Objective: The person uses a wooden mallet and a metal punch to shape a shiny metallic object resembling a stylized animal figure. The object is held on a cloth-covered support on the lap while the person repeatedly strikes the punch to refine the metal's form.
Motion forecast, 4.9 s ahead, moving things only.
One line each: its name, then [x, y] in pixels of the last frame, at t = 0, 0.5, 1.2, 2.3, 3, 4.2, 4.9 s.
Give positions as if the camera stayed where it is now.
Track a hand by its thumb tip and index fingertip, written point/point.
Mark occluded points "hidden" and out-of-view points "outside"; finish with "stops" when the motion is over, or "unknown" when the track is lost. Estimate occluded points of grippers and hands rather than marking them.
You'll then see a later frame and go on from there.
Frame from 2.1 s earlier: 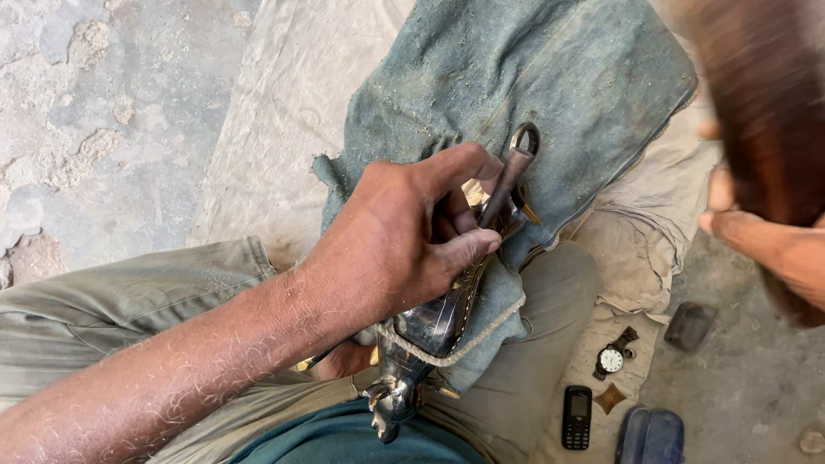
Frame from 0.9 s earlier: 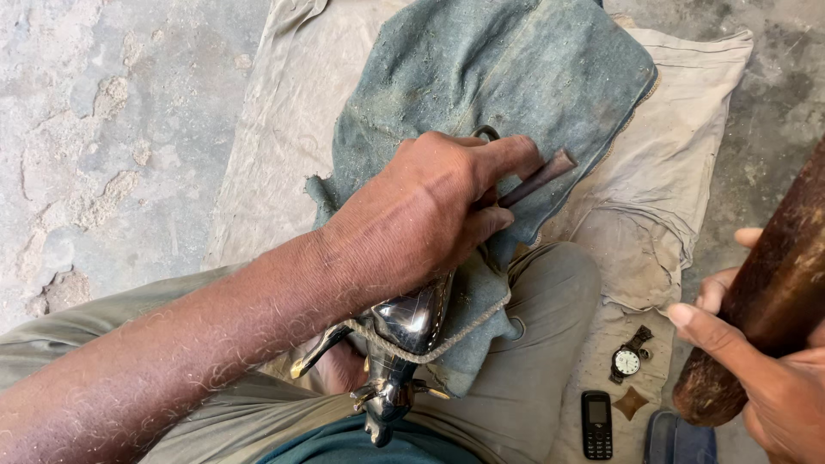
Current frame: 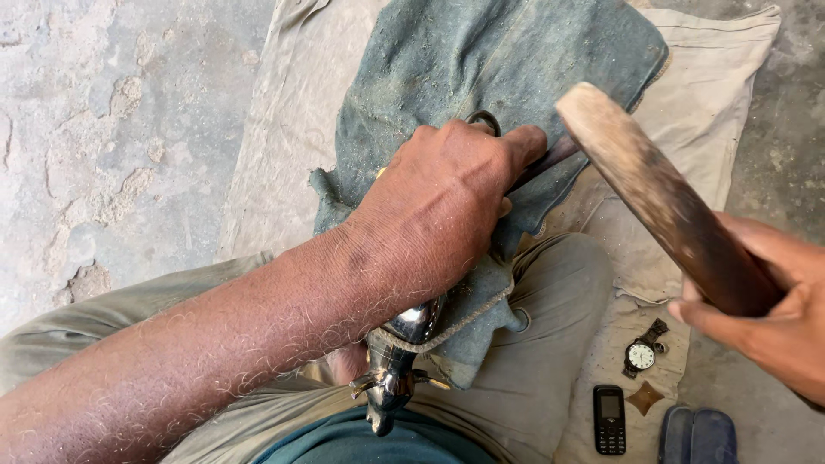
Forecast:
wooden mallet stick: [670, 206] [696, 187] [775, 201] [733, 244] [650, 305] outside outside
metal punch: [548, 160] [538, 173] [529, 184] [534, 206] [544, 229] [468, 148] [462, 152]
left hand: [496, 197]/[543, 139] [507, 209]/[552, 143] [508, 219]/[552, 154] [482, 227]/[544, 173] [504, 202]/[554, 200] [472, 193]/[465, 132] [470, 199]/[465, 137]
right hand: [670, 296]/[683, 233] [674, 297]/[688, 248] [690, 304]/[707, 255] [680, 333]/[705, 271] [604, 368]/[644, 310] [766, 141]/[796, 148] [801, 56]/outside

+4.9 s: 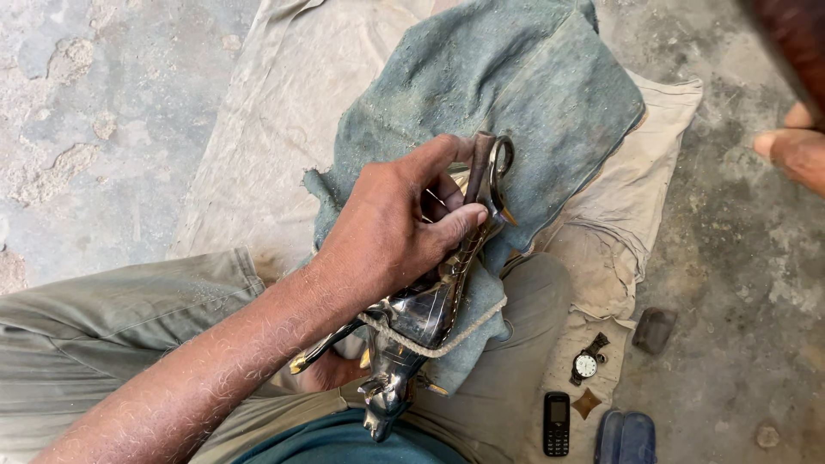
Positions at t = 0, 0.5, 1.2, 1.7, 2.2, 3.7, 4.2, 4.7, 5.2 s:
wooden mallet stick: [797, 45] hidden hidden [687, 204] [496, 361] [524, 349] [534, 348] [662, 349] [766, 349]
metal punch: [476, 171] [460, 170] [472, 178] [394, 178] [364, 242] [445, 281] [459, 188] [527, 244] [544, 258]
shiny metal bull figurine: [433, 294] [433, 294] [433, 294] [433, 294] [438, 279] [464, 254] [456, 218] stops
left hand: [481, 216]/[479, 158] [473, 214]/[459, 158] [476, 223]/[468, 168] [415, 223]/[409, 161] [363, 261]/[367, 248] [446, 300]/[447, 280] [472, 240]/[477, 208] [512, 299]/[514, 264] [518, 303]/[549, 237]
right hand: [724, 125]/[757, 133] [713, 122]/[743, 110] [743, 137]/[760, 101] [637, 282]/[668, 260] [472, 395]/[512, 353] [495, 393]/[527, 354] [507, 390]/[517, 365] [566, 390]/[578, 351] [689, 359]/[728, 322]

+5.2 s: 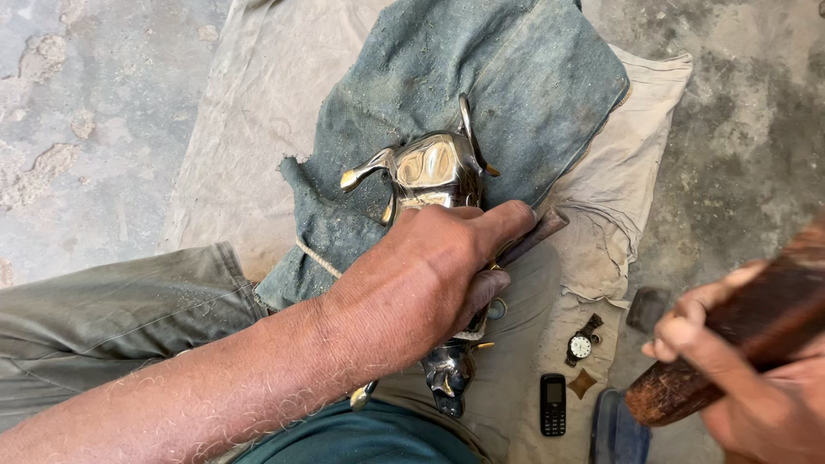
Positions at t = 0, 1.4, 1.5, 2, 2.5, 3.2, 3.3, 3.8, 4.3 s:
wooden mallet stick: [754, 322] [658, 448] [577, 404] [642, 315] [616, 313] [661, 221] [760, 206] [665, 307] [678, 377]
metal punch: [528, 240] [560, 333] [551, 347] [546, 245] [549, 264] [506, 236] [502, 233] [542, 266] [553, 298]
left hand: [504, 286]/[533, 218] [529, 295]/[543, 312] [525, 295]/[563, 320] [512, 279]/[570, 213] [497, 253]/[541, 238] [486, 275]/[503, 225] [486, 277]/[500, 224] [493, 276]/[534, 249] [521, 274]/[585, 272]
right hand: [678, 336]/[717, 298] [527, 421]/[536, 421] [525, 414]/[537, 417] [574, 378]/[598, 354] [593, 369]/[615, 323] [663, 323]/[679, 277] [667, 322]/[685, 279] [640, 375]/[657, 340] [572, 408]/[592, 401]

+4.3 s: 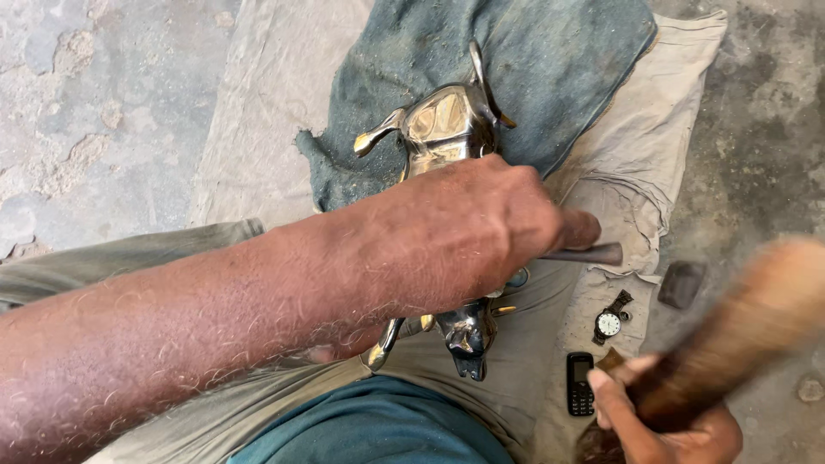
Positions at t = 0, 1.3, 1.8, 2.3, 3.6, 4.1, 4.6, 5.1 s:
wooden mallet stick: [715, 348] [667, 268] [741, 158] [723, 144] [751, 423] [726, 406] [752, 346] outside
metal punch: [577, 254] [549, 204] [500, 185] [483, 198] [558, 264] [563, 292] [557, 190] [556, 175]
left hand: [542, 229]/[611, 227] [512, 241]/[555, 180] [489, 236]/[498, 182] [477, 241]/[469, 196] [514, 240]/[572, 231] [560, 254]/[610, 273] [527, 232]/[569, 161] [530, 228]/[563, 152]
right hand: [600, 383]/[622, 376] [650, 338]/[669, 288] [698, 288]/[725, 248] [718, 268]/[724, 183] [650, 382]/[670, 383] [605, 389]/[630, 386] [646, 391]/[684, 361] [742, 346]/[779, 324]

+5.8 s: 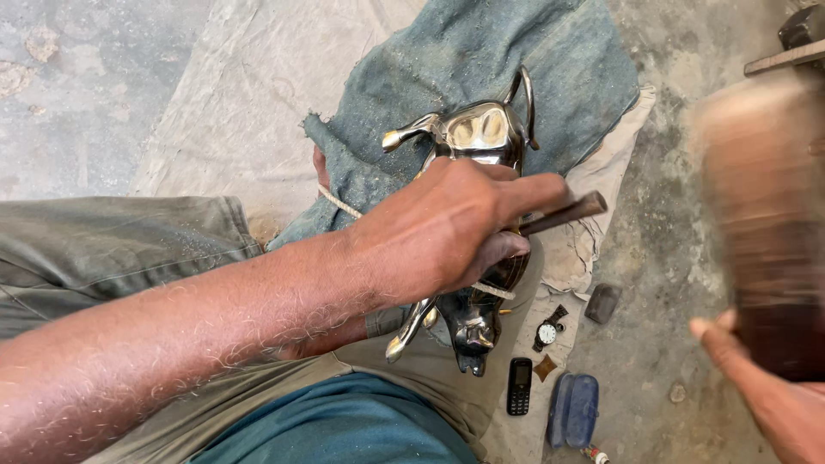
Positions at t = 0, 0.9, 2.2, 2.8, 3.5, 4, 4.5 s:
wooden mallet stick: [771, 238] [695, 277] [614, 346] [708, 391] [724, 243] [683, 183] [713, 246]
metal punch: [561, 217] [514, 233] [565, 294] [542, 200] [533, 214] [481, 204] [411, 222]
left hand: [527, 250]/[565, 195] [497, 260]/[503, 228] [552, 260]/[549, 265] [517, 242]/[520, 195] [509, 257]/[527, 201] [485, 247]/[469, 213] [443, 249]/[431, 208]
right hand: [705, 332]/[735, 329] [824, 283]/[777, 261] [541, 374]/[560, 369] [640, 388]/[684, 358] [714, 308]/[739, 275] [697, 266]/[719, 180] [655, 321]/[685, 299]

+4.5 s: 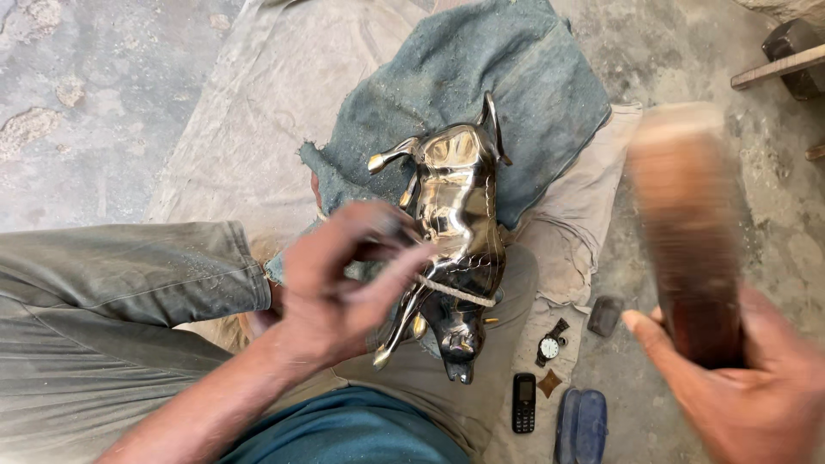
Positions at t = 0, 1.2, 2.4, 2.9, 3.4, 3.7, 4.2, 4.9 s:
wooden mallet stick: [692, 251] [518, 337] [519, 342] [510, 346] [568, 346] [603, 376] [632, 383] [586, 366]
metal punch: [393, 236] [271, 230] [302, 186] [296, 159] [544, 200] [559, 233] [560, 248] [557, 290]
shiny metal bull figurine: [458, 226] [460, 229] [467, 226] [469, 233] [467, 254] stops
blue-green cloth: [464, 97] [464, 97] [466, 97] [473, 107] [499, 97] stops
left hand: [425, 260]/[410, 222] [274, 251]/[284, 230] [334, 174]/[348, 176] [310, 178]/[305, 150] [537, 237]/[523, 229] [524, 259]/[542, 242] [533, 279]/[579, 233] [514, 296]/[562, 283]
right hand: [643, 327]/[670, 304] [452, 357]/[469, 350] [462, 358]/[480, 347] [461, 372]/[471, 359] [529, 380]/[545, 345] [529, 386]/[547, 357] [542, 405]/[570, 385] [549, 397]/[573, 367]

